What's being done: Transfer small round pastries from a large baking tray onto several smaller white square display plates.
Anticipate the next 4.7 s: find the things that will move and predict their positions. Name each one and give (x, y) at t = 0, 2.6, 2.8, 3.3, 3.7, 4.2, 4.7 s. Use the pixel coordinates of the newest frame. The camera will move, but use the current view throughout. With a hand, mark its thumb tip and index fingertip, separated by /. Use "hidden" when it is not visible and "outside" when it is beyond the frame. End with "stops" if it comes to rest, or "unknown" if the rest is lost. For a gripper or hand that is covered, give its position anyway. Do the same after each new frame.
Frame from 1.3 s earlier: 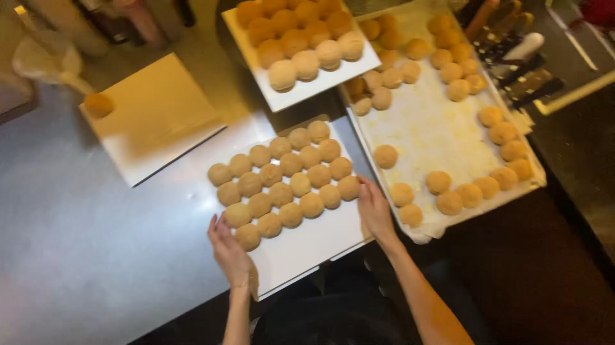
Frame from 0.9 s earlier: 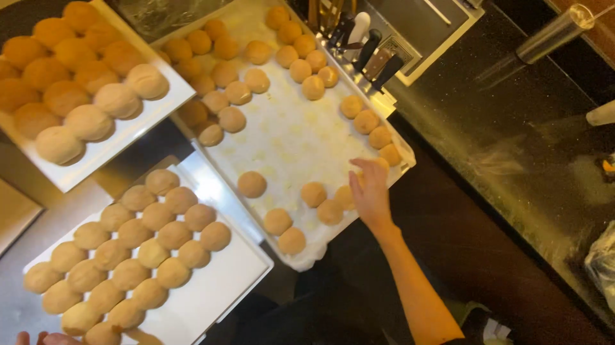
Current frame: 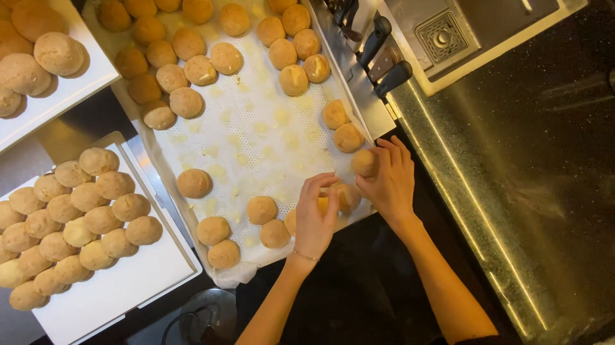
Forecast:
round golden pastry: (365, 163) (350, 198) (156, 276) outside outside stops
round cream-filled pastry: hidden (196, 222) outside (22, 328) (22, 329) (5, 337) (150, 284)
left hand: (334, 192)/(333, 179) (183, 260)/(170, 220) outside outside/(13, 328) outside/(10, 327) outside (136, 310)/(100, 283)
right hand: (359, 176)/(372, 151) (343, 209)/(357, 187) (161, 289)/(165, 249) outside/(10, 320) outside/(26, 326) outside/(8, 331) (105, 328)/(115, 278)

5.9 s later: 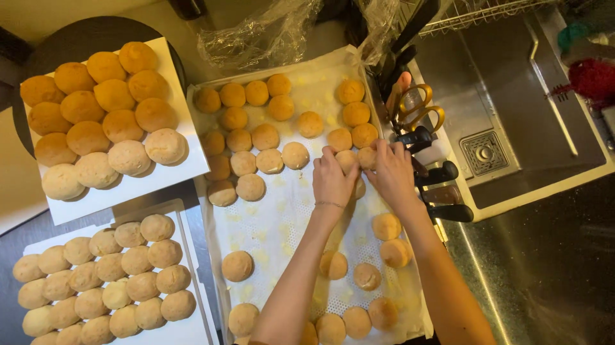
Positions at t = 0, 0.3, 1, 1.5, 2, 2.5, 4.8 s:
round golden pastry: (368, 158) (373, 166) (421, 254) (149, 339) outside stops
round golden pastry: (346, 161) (348, 162) (348, 171) outside outside outside hidden
left hand: (358, 165)/(337, 151) (359, 167)/(334, 152) (354, 179)/(328, 164) outside outside outside unknown
right hand: (366, 172)/(374, 145) (370, 180)/(377, 154) (411, 267)/(424, 245) outside/(135, 331) outside outside (318, 85)/(321, 76)

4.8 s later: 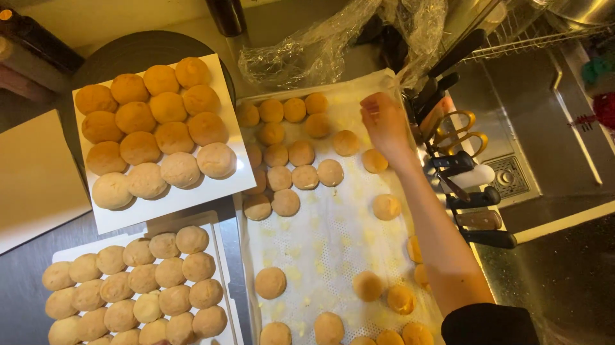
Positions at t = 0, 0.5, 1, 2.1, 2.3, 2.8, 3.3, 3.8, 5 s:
round golden pastry: (316, 103) (296, 117) (297, 119) (434, 257) (421, 262) outside outside hidden outside
round golden pastry: (294, 109) (294, 109) (294, 109) (346, 97) (365, 200) outside outside outside outside
right hand: (365, 112)/(367, 104) (296, 126)/(298, 103) (294, 123)/(297, 96) (449, 258)/(440, 239) (424, 272)/(420, 253) outside outside outside outside/(201, 343)

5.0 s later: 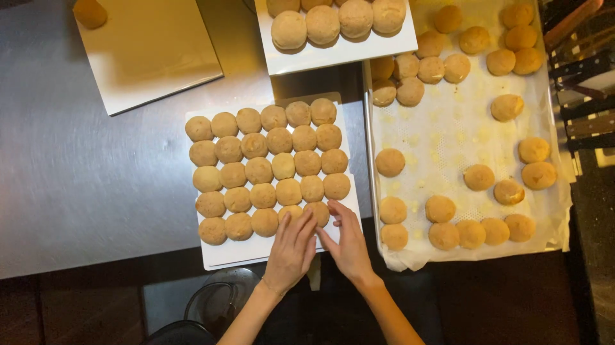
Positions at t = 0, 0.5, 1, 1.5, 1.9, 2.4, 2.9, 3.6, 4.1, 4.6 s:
round golden pastry: (316, 214) (330, 218) (365, 102) (328, 89) (304, 84) (282, 85) (244, 88) (274, 105) (217, 147) (219, 148)
round golden pastry: (229, 149) (229, 149) (229, 149) (229, 149) (229, 149) (229, 149) (229, 149) (227, 141) (137, 157) (186, 155)
left hand: (313, 238)/(312, 218) (323, 130)/(309, 119) (289, 93)/(285, 103) (261, 88)/(263, 102) (269, 97)/(272, 98) (170, 111)/(186, 122) (163, 119)/(179, 115) (245, 149)/(217, 130) (135, 157)/(145, 149) (183, 153)/(190, 151)
right hand: (322, 227)/(334, 200) (325, 229)/(340, 200) (363, 111)/(362, 98) (323, 96)/(330, 88) (299, 88)/(311, 77) (275, 97)/(290, 74) (239, 97)/(251, 78) (266, 121)/(277, 88) (222, 159)/(221, 132) (221, 158)/(222, 130)

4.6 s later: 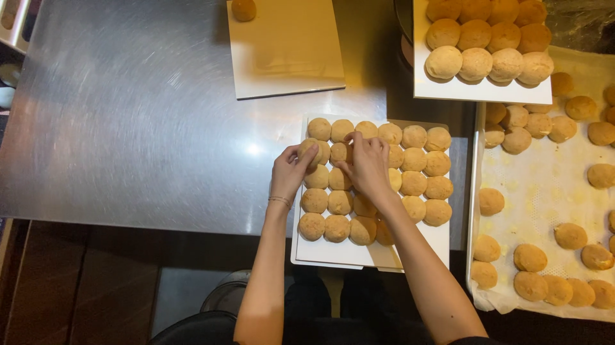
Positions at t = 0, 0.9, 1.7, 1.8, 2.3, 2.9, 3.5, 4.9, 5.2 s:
round golden pastry: (341, 153) (368, 159) stops
round golden pastry: (309, 151) (398, 261) (418, 237) (429, 242) stops
round golden pastry: (602, 133) (602, 133) (602, 133) (602, 133) (602, 133) (605, 144) outside (462, 245) (459, 248)
left hand: (315, 149)/(311, 149) (413, 276)/(398, 235) (309, 229)/(301, 212) (304, 226)/(299, 212) (319, 247)/(312, 215) (434, 236)/(423, 222) (402, 249)/(392, 230) (434, 253)/(441, 232) (377, 254)/(356, 228)
right hand: (337, 162)/(349, 138) (394, 286)/(410, 246) (409, 255)/(435, 234) (419, 258)/(444, 238) (576, 261)/(574, 247) (598, 157)/outside outside (454, 259)/(474, 234) (451, 259)/(484, 236)

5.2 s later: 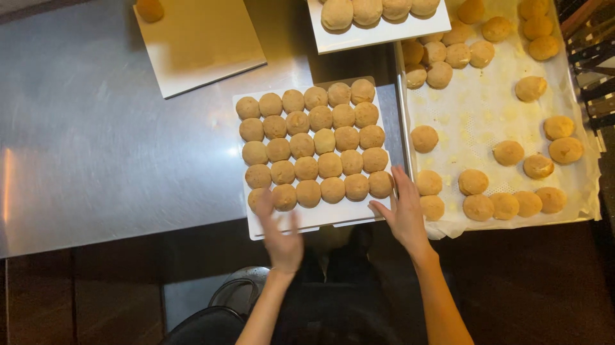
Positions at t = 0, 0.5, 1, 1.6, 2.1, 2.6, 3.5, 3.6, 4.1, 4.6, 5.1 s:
large white square plate: (315, 158) (315, 158) (315, 158) (308, 193) (209, 182) (93, 168) stops
small glossy white square plate: (200, 40) (200, 40) (200, 40) (200, 40) (200, 40) (247, 82) (328, 178) (332, 176) (335, 170) stops
round golden pastry: (149, 10) (149, 10) (149, 10) (149, 10) (149, 10) (149, 10) (288, 138) (290, 137) (298, 131) stops
left hand: (295, 211)/(273, 193) (238, 182)/(233, 169) (217, 187)/(217, 176) (250, 262)/(255, 255) unknown
right hand: (374, 198)/(395, 168) (404, 169)/(412, 155) (400, 127)/(404, 116) (405, 220)/(404, 210) (212, 163)/(214, 161) (239, 137)/(243, 113) (327, 164)/(333, 144) (330, 164)/(336, 144) (431, 208)/(437, 179) (429, 231)/(445, 204) (420, 213)/(439, 196)

